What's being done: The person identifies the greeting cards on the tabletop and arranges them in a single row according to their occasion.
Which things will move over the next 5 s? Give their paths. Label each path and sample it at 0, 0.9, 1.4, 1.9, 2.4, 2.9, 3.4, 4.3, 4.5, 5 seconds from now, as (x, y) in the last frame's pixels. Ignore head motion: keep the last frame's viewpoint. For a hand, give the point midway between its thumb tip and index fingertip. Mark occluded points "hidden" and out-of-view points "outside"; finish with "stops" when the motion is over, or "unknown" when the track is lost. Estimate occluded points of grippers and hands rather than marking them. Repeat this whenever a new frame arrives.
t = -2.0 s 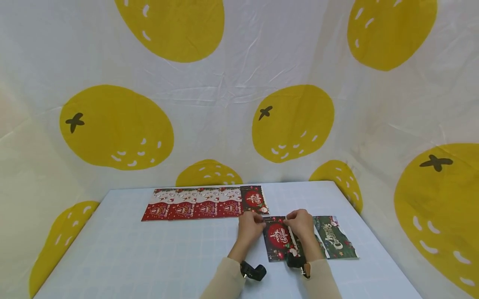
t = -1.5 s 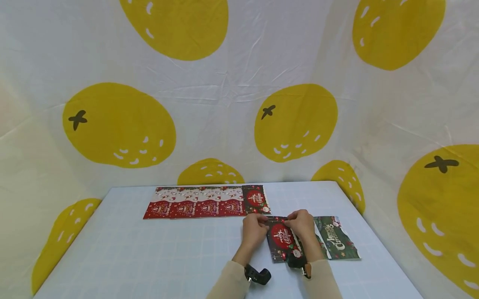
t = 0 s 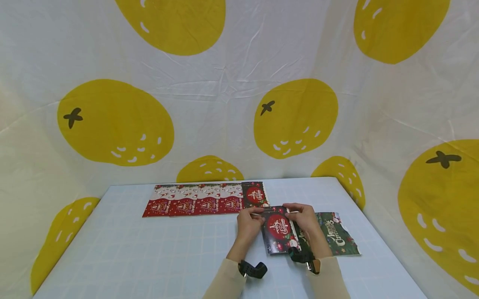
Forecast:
dark Christmas card with red circle: (279, 228) (285, 220) (277, 212) (271, 206) (267, 204) (268, 205) (270, 205) (275, 194) stops
left hand: (263, 218) (271, 230) (266, 223) (260, 217) (255, 214) (256, 215) (259, 214) (265, 203) stops
right hand: (285, 211) (296, 206) (290, 208) (285, 211) (282, 214) (283, 215) (285, 215) (289, 203) stops

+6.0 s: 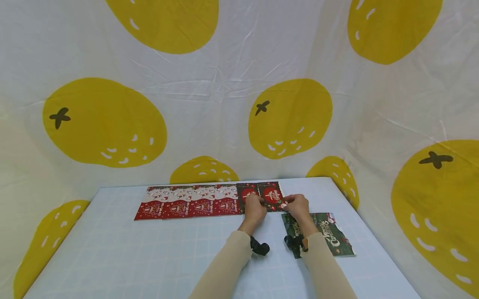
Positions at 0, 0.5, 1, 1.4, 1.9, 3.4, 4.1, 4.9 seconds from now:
left hand: (263, 207) (263, 207) (266, 207) (268, 208) (269, 210) (288, 223) (289, 226) (288, 228)
right hand: (285, 205) (285, 206) (285, 205) (285, 205) (285, 206) (306, 214) stops

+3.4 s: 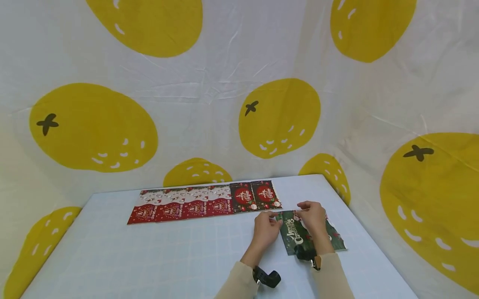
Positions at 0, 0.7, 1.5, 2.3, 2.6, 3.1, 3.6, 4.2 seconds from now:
green Merry Christmas card: (294, 232) (294, 232) (295, 233) (288, 228) (287, 226) (287, 221) (292, 215) (286, 208)
right hand: (298, 211) (299, 216) (298, 215) (295, 213) (294, 213) (298, 207) (306, 204) (299, 205)

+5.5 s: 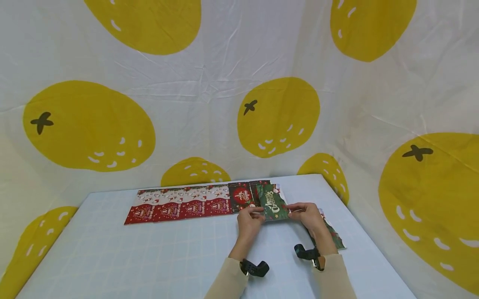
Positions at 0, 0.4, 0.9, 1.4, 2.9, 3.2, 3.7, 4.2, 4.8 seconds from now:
green Merry Christmas card: (272, 202) (273, 203) (277, 201) (283, 192) stops
left hand: (264, 217) (265, 217) (268, 214) (275, 205) (282, 209) stops
right hand: (288, 213) (289, 215) (294, 211) (300, 202) stops

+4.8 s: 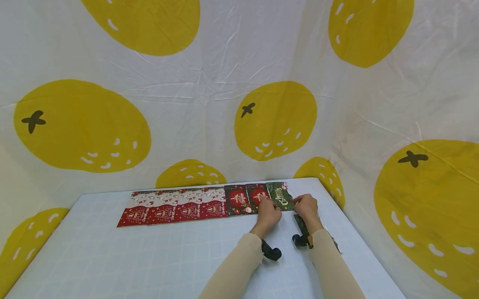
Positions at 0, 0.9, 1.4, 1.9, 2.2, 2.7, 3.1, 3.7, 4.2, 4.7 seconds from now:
green Merry Christmas card: (303, 228) (303, 228) (303, 228) (303, 228) (303, 228) (319, 236) (318, 235) (312, 233) (312, 231) (310, 227)
left hand: (278, 211) (281, 213) (286, 212) (295, 219) (299, 223) (302, 226) (300, 227) (297, 228) (293, 229) (290, 225)
right hand: (296, 206) (296, 207) (299, 205) (310, 207) (317, 212) (319, 218) (317, 220) (313, 218) stops

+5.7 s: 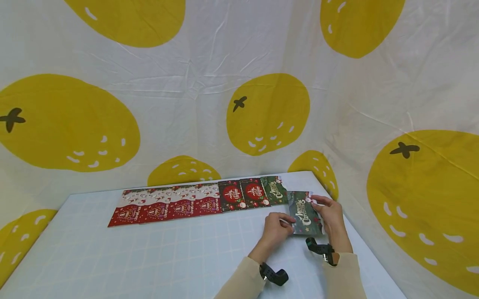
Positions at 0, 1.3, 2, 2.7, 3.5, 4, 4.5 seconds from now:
green Merry Christmas card: (304, 213) (284, 200) (290, 196) (297, 187) (297, 188) (297, 188) hidden
left hand: (294, 229) (277, 215) (284, 210) (300, 204) (305, 205) (305, 207) unknown
right hand: (314, 202) (300, 209) (307, 204) (315, 192) (313, 195) (312, 198) unknown

